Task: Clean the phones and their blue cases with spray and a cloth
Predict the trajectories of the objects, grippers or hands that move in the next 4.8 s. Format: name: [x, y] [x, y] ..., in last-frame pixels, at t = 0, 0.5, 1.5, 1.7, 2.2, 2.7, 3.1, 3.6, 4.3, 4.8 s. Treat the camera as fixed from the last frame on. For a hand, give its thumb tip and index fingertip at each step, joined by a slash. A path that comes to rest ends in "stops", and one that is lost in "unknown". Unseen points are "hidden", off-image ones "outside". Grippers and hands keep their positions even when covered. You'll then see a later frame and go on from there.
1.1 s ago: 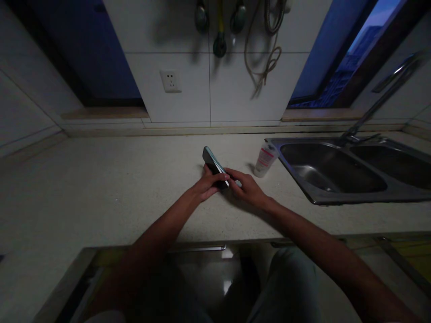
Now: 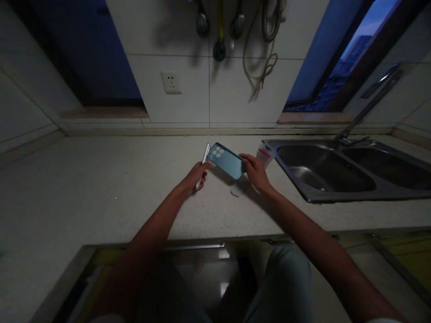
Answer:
black smartphone: [203, 166] [195, 168] [196, 172] [197, 172] [188, 177] stops
blue phone case: [226, 161] [224, 167] [222, 181] [221, 184] stops
white and pink cleaner bottle: [265, 156] [265, 156] [265, 156] [265, 156] [265, 156] [263, 157] [262, 157] [257, 160] [239, 166] [236, 167]
left hand: [212, 167]/[208, 168] [207, 171]/[191, 165] [204, 174]/[188, 171] [204, 174]/[188, 171] [203, 174]/[186, 168] [216, 173]/[210, 162] [223, 179]/[223, 171] [229, 182]/[229, 174] [227, 173]/[225, 172] [216, 168]/[218, 165]
right hand: [242, 161]/[236, 156] [236, 168]/[236, 162] [229, 183]/[225, 173] [228, 184]/[225, 173] [229, 185]/[225, 174] [254, 155]/[250, 153] [255, 154]/[265, 146] [256, 153]/[257, 153] [244, 161]/[239, 157] [239, 167]/[235, 164]

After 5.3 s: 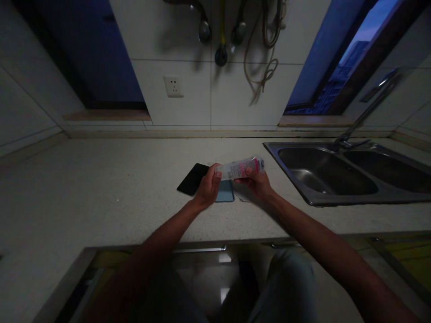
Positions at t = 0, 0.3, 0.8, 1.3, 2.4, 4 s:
white and pink cleaner bottle: [240, 170] [239, 170] [243, 167] [246, 167] [257, 156] [263, 159]
small white cloth: [243, 194] [243, 194] [243, 194] [243, 194] [249, 181] [225, 175]
left hand: [220, 173]/[222, 168] [219, 173]/[221, 169] [218, 171]/[223, 171] [213, 166]/[219, 167] [245, 172]/[243, 178] [225, 167]/[228, 166]
right hand: [246, 169]/[241, 167] [245, 169]/[240, 167] [256, 160]/[251, 161] [252, 164]/[250, 163] [257, 154]/[256, 155] [269, 151]/[269, 153]

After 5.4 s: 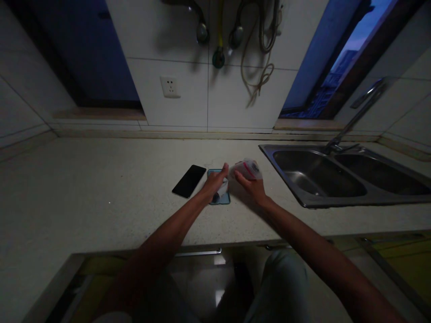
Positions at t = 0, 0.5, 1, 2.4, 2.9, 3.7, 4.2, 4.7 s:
white and pink cleaner bottle: [247, 170] [260, 161] [253, 160] [250, 162] stops
small white cloth: [222, 188] [227, 183] [224, 172] [225, 171] [220, 188] [225, 175] [235, 167] [220, 173]
left hand: [228, 162]/[227, 184] [229, 163]/[232, 171] [220, 174]/[219, 163] [215, 165]/[212, 173] [211, 176]/[207, 178] [219, 183]/[222, 175] [219, 161]/[228, 170] [214, 159]/[226, 171]
right hand: [234, 172]/[238, 170] [248, 160]/[253, 159] [246, 164]/[255, 158] [236, 169]/[239, 180] [225, 184]/[228, 183] [229, 179]/[227, 179] [239, 170]/[236, 169] [223, 187]/[215, 180]

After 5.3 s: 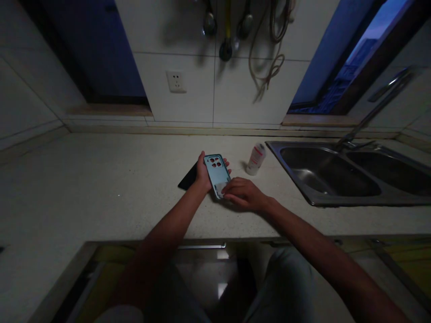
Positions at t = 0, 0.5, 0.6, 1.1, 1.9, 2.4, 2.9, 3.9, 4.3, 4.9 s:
blue phone case: [218, 176] [226, 184] [227, 186] [229, 187] [229, 187] [226, 184] [216, 177] [225, 183] [224, 182] [232, 189]
small white cloth: [221, 188] [227, 167] [230, 167] [227, 167] [225, 169] [224, 178] [223, 188] [223, 191] [228, 186] [237, 175]
left hand: [203, 152]/[220, 156] [215, 154]/[225, 162] [217, 155]/[226, 165] [220, 156]/[232, 161] [219, 156]/[232, 164] [214, 157]/[231, 162] [201, 155]/[220, 156] [213, 157]/[232, 161] [212, 156]/[231, 161] [225, 159]/[231, 172]
right hand: [227, 197]/[223, 199] [223, 186]/[221, 173] [223, 186]/[221, 170] [231, 180]/[229, 160] [227, 186]/[220, 168] [229, 188]/[217, 176] [228, 192]/[220, 192] [222, 192]/[221, 193] [228, 189]/[227, 191] [235, 169]/[234, 171]

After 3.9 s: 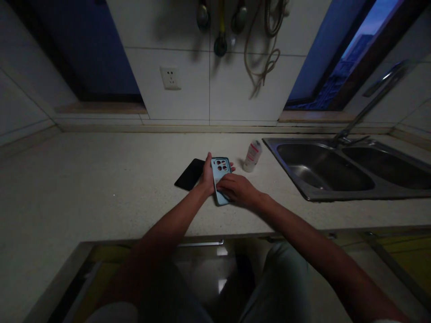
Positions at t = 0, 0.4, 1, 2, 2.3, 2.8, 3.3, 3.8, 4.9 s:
blue phone case: [222, 180] [221, 180] [229, 187] [217, 178] [221, 181] [222, 183] [221, 183] [219, 182] [219, 172]
small white cloth: [220, 188] [225, 183] [234, 172] [216, 194] [227, 177] [221, 187] [224, 182] [214, 190] hidden
left hand: [209, 154]/[229, 159] [209, 153]/[227, 158] [221, 156]/[228, 170] [205, 155]/[221, 159] [212, 156]/[225, 161] [214, 155]/[231, 163] [216, 155]/[228, 163] [212, 154]/[228, 161] [206, 148]/[217, 157]
right hand: [219, 189]/[218, 191] [225, 187]/[224, 189] [231, 167]/[231, 168] [221, 196]/[219, 199] [230, 173]/[228, 174] [224, 195]/[223, 198] [227, 177]/[225, 180] [221, 193]/[218, 195] [221, 201]/[228, 199]

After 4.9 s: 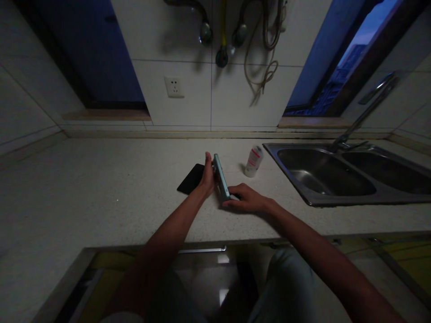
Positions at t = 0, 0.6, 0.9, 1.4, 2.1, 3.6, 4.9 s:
blue phone case: [222, 177] [220, 172] [216, 173] [229, 186] [222, 181] [226, 183] [221, 178]
small white cloth: hidden [233, 202] [239, 170] [235, 166] [228, 197] [228, 182] [236, 188]
left hand: [208, 153]/[218, 162] [212, 159]/[221, 152] [203, 156]/[218, 155] [221, 163]/[238, 166] [213, 160]/[231, 165] [214, 160]/[235, 162] [208, 159]/[226, 159]
right hand: [224, 206]/[230, 204] [227, 197]/[227, 193] [234, 175]/[238, 174] [229, 181]/[228, 167] [230, 189]/[225, 189] [231, 183]/[225, 175] [236, 178]/[240, 187]

